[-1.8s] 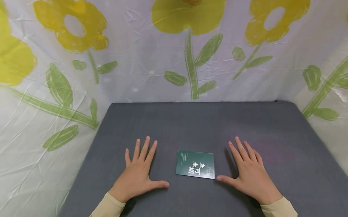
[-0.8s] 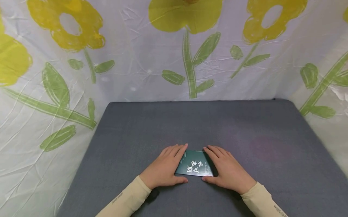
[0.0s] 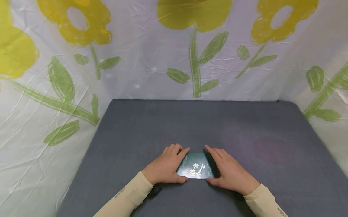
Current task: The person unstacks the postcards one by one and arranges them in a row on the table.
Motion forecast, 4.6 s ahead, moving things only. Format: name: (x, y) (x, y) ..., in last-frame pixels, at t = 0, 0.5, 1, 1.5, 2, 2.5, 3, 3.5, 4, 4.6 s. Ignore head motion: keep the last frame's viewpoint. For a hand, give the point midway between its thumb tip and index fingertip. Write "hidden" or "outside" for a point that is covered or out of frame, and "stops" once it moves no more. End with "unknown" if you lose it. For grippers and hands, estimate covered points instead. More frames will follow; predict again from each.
green postcard with large white calligraphy: (197, 166) (195, 163) (174, 152) (152, 143) (139, 135) stops
left hand: (186, 163) (184, 160) (165, 150) (143, 142) (131, 134) (127, 132) (127, 132) (153, 140) (186, 164) (185, 165)
right hand: (202, 162) (201, 160) (181, 151) (158, 142) (144, 133) (141, 132) (142, 133) (165, 138) (197, 160) (201, 167)

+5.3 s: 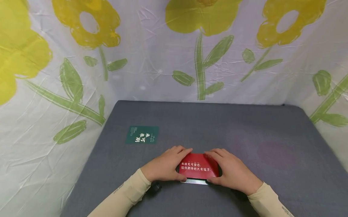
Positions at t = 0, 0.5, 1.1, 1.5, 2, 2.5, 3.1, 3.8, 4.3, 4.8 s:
red postcard: (198, 166) (185, 148) (174, 138) stops
teal postcard with three columns of text: (198, 181) (198, 181) (198, 181) (198, 181) (198, 181) (198, 181) (198, 181) (198, 181) (199, 171) (200, 171)
left hand: (187, 163) (174, 147) (163, 135) (162, 135) (161, 134) (161, 134) (173, 145) (188, 169) stops
right hand: (203, 165) (189, 150) (177, 139) (177, 138) (176, 137) (176, 137) (186, 140) (202, 170) stops

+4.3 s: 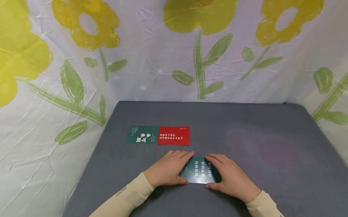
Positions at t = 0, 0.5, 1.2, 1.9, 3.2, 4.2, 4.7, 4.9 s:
teal postcard with three columns of text: (200, 170) (200, 170) (205, 162) (211, 146) (206, 136) stops
left hand: (188, 167) (188, 168) (191, 159) (198, 142) (195, 133) (188, 161) (187, 168) (187, 167)
right hand: (202, 171) (202, 171) (206, 163) (212, 147) (207, 135) (208, 160) (207, 173) (206, 172)

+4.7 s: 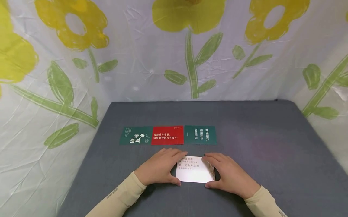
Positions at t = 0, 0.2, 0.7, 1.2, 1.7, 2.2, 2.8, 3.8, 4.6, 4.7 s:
pale pink postcard: (196, 169) (196, 169) (196, 169) (196, 168) (199, 166) (214, 153) (232, 135) stops
left hand: (181, 167) (181, 166) (182, 166) (184, 165) (187, 163) (202, 151) (220, 134) (223, 134) (203, 144) (197, 148)
right hand: (201, 171) (200, 171) (200, 170) (200, 169) (204, 166) (219, 153) (235, 136) (237, 136) (219, 146) (213, 152)

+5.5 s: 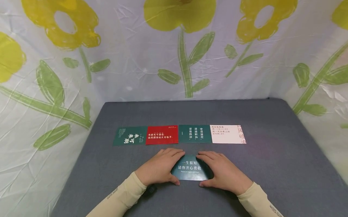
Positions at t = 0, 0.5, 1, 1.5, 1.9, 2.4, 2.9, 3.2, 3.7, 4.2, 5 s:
teal postcard with two lines of text: (191, 167) (191, 165) (191, 164) (191, 163) (191, 163) (192, 163) (192, 162) (193, 162) (216, 154) (246, 138) (264, 132)
left hand: (180, 167) (180, 166) (179, 166) (180, 165) (180, 165) (180, 165) (180, 165) (182, 164) (200, 154) (229, 138) (251, 132)
right hand: (195, 169) (195, 168) (196, 167) (195, 167) (195, 167) (195, 167) (195, 167) (196, 167) (214, 156) (242, 140) (262, 133)

